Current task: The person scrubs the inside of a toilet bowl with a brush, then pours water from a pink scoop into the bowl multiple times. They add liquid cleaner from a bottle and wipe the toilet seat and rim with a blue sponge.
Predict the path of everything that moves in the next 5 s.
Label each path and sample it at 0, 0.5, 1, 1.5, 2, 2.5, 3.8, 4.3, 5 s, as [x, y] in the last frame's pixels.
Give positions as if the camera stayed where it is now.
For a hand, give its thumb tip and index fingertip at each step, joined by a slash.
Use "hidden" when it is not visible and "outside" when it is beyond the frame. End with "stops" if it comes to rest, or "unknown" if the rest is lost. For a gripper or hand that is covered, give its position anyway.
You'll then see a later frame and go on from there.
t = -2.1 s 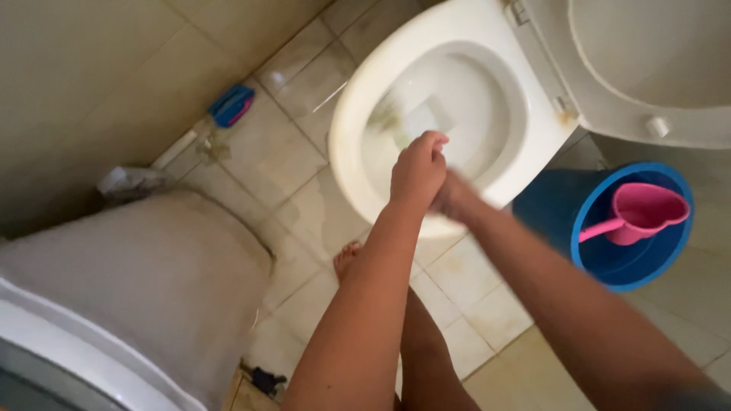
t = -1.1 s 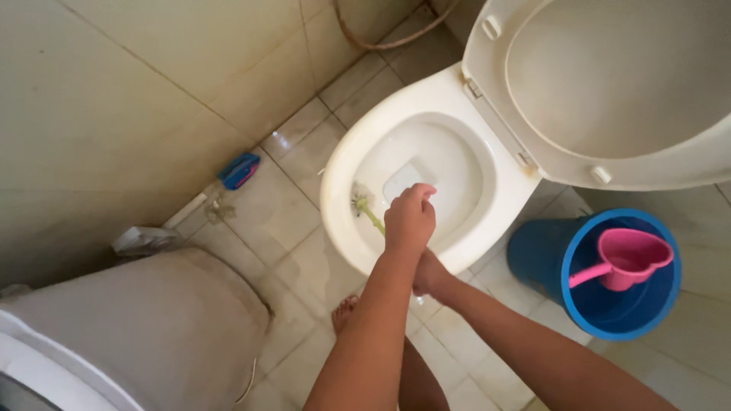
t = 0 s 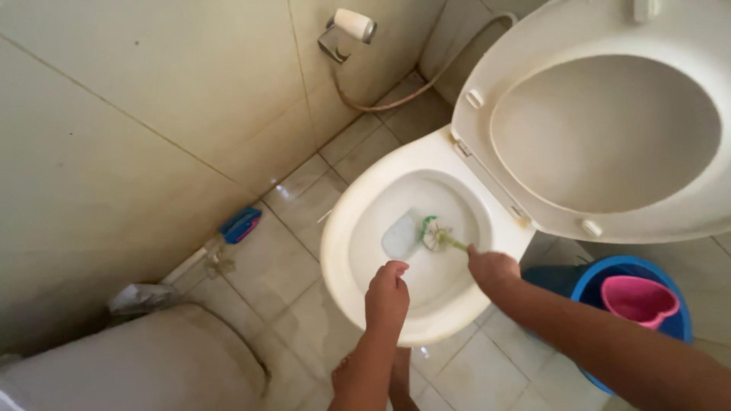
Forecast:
green toilet brush with white bristles: [450, 241] [409, 247] [425, 240] [420, 249] [403, 257] [398, 259] [428, 265] [438, 252] [394, 238]
left hand: [396, 280]/[403, 269] [396, 239]/[402, 227] [398, 243]/[406, 232] [393, 245]/[400, 236] [386, 255]/[393, 245] [421, 267]/[422, 258] [450, 275]/[473, 273] [471, 266]/[465, 265] [446, 289]/[418, 269]
right hand: [482, 278]/[474, 255] [416, 254]/[416, 253] [439, 254]/[441, 258] [429, 258]/[431, 262] [401, 280]/[399, 284] [415, 302]/[418, 303] [453, 288]/[468, 300] [456, 295]/[462, 299] [403, 291]/[399, 281]

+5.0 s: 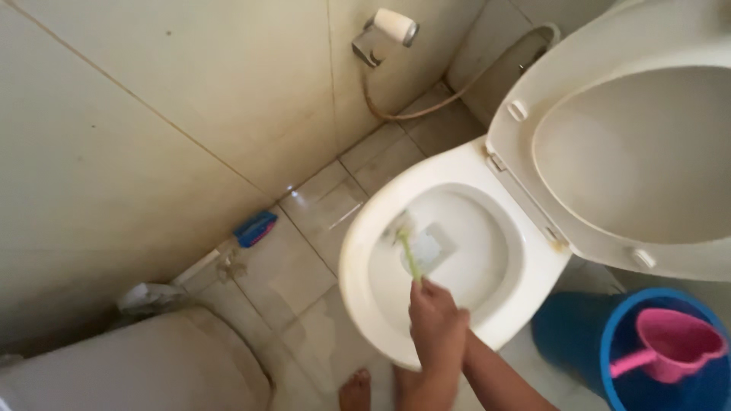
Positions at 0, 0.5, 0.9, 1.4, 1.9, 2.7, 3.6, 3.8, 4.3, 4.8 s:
green toilet brush with white bristles: [410, 255] [411, 262] [436, 291] [427, 256] [440, 252] [431, 273] [492, 284] [437, 315] [461, 312] [488, 291]
left hand: [464, 315]/[434, 291] [471, 309]/[435, 290] [466, 306]/[468, 309] [432, 263]/[434, 274] [476, 271]/[447, 275] [455, 280]/[459, 298] [509, 318]/[529, 311] [476, 320]/[489, 327] [511, 321]/[497, 326] [482, 326]/[445, 318]
right hand: [416, 311]/[412, 300] [420, 316]/[414, 316] [459, 334]/[455, 311] [429, 264]/[426, 289] [447, 267]/[441, 283] [431, 292]/[441, 277] [517, 346]/[520, 318] [463, 354]/[467, 332] [488, 348]/[495, 338] [466, 344]/[476, 347]

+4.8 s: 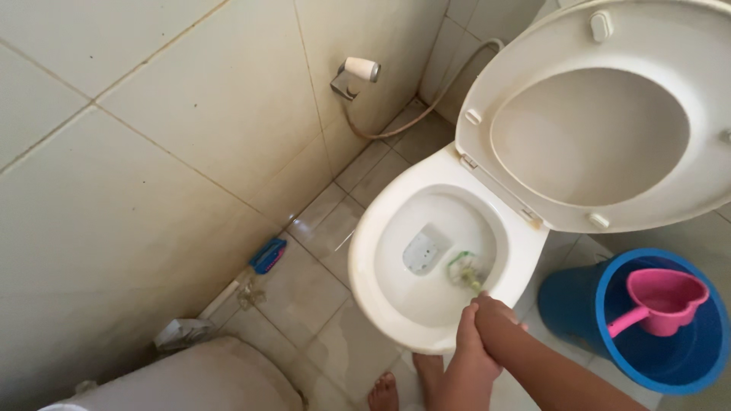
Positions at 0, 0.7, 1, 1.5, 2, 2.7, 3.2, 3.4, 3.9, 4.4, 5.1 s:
green toilet brush with white bristles: [473, 282] [426, 296] [441, 300] [443, 310] [470, 334] [494, 323] [491, 321] [476, 315] [443, 324] [440, 332] [413, 332]
pink heart-shaped water scoop: [661, 301] [661, 301] [661, 301] [661, 301] [661, 301] [649, 310] [614, 316] [612, 328] [639, 374] [599, 353] [553, 332]
left hand: [462, 307]/[436, 310] [451, 297]/[460, 295] [450, 304]/[460, 297] [470, 338]/[452, 329] [489, 366]/[474, 355] [524, 349]/[501, 339] [515, 348]/[493, 337] [500, 345]/[479, 331] [450, 351]/[438, 339] [442, 373]/[435, 363] [413, 358]/[414, 364]
right hand: [467, 336]/[477, 337] [450, 307]/[449, 317] [462, 303]/[455, 308] [508, 332]/[493, 325] [548, 346]/[531, 341] [571, 309]/[562, 310] [578, 354]/[600, 343] [592, 346]/[587, 348] outside [592, 390]/[596, 373] [546, 369]/[561, 353]

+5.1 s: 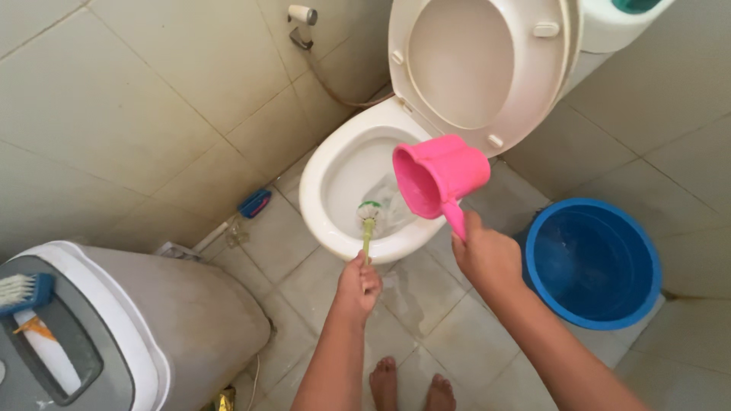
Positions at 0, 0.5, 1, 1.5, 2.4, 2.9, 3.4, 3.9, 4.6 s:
green toilet brush with white bristles: [367, 235] [351, 214] [355, 204] [375, 213] [401, 210] [408, 227] [391, 237] [369, 233] [348, 230]
pink heart-shaped water scoop: [441, 179] [391, 117] [425, 146] [468, 205] [550, 279] [572, 258] [469, 222] [453, 192] [365, 169]
left hand: [365, 257]/[365, 262] [350, 232]/[358, 232] [355, 244]/[361, 258] [379, 245]/[387, 260] [404, 235]/[408, 238] [412, 252]/[409, 260] [385, 261]/[383, 271] [367, 263]/[364, 273] [353, 254]/[340, 249]
right hand: [453, 234]/[468, 222] [421, 195]/[427, 175] [441, 234]/[452, 208] [478, 280]/[487, 268] [545, 300]/[549, 300] [591, 313]/[579, 314] [489, 275]/[500, 269] [461, 248]/[480, 236] [385, 219]/[395, 208]

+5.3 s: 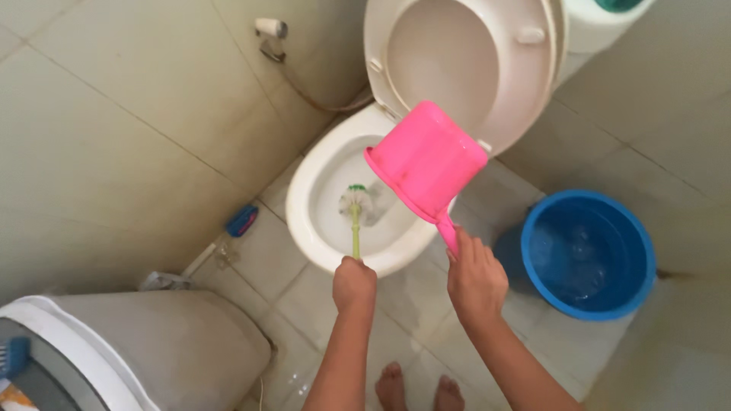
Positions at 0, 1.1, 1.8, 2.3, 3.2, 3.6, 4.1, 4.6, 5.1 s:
green toilet brush with white bristles: [356, 228] [376, 225] [402, 213] [405, 220] [493, 316] [593, 368] outside outside outside
pink heart-shaped water scoop: [426, 163] [574, 246] [580, 240] stops
left hand: [362, 262]/[360, 269] [393, 271]/[380, 269] [403, 284]/[385, 280] [423, 278]/[417, 277] [538, 366]/[532, 350] outside/[643, 399] outside outside outside
right hand: [450, 253]/[458, 229] [583, 289]/[579, 300] [412, 264]/[405, 270] [410, 279]/[415, 281] [551, 383]/[542, 378] outside/[626, 409] outside outside outside

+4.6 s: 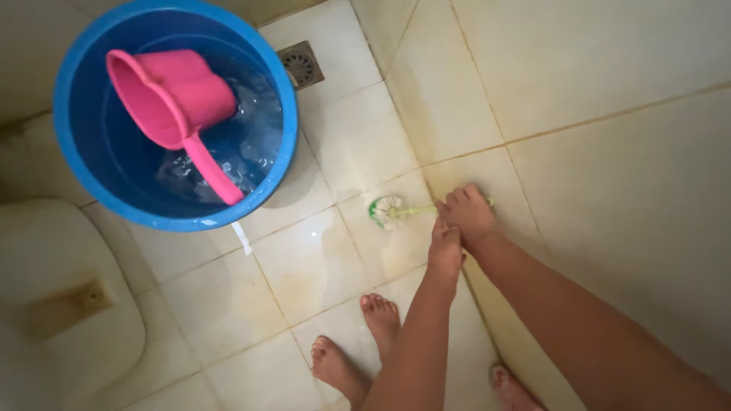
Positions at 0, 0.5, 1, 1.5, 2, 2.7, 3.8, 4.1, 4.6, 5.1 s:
green toilet brush with white bristles: [418, 210] [410, 204] [355, 274] stops
pink heart-shaped water scoop: [174, 103] [174, 103] [174, 103] [204, 134] [248, 147] outside outside hidden hidden hidden
left hand: [455, 229]/[447, 211] [457, 213]/[434, 198] [249, 192]/[193, 202] [226, 160]/[242, 153] [242, 196]/[234, 193] outside outside outside unknown
right hand: [451, 222]/[439, 197] [447, 207]/[432, 177] [235, 206]/[223, 188] [226, 164]/[229, 153] [251, 179]/[257, 179] outside outside unknown

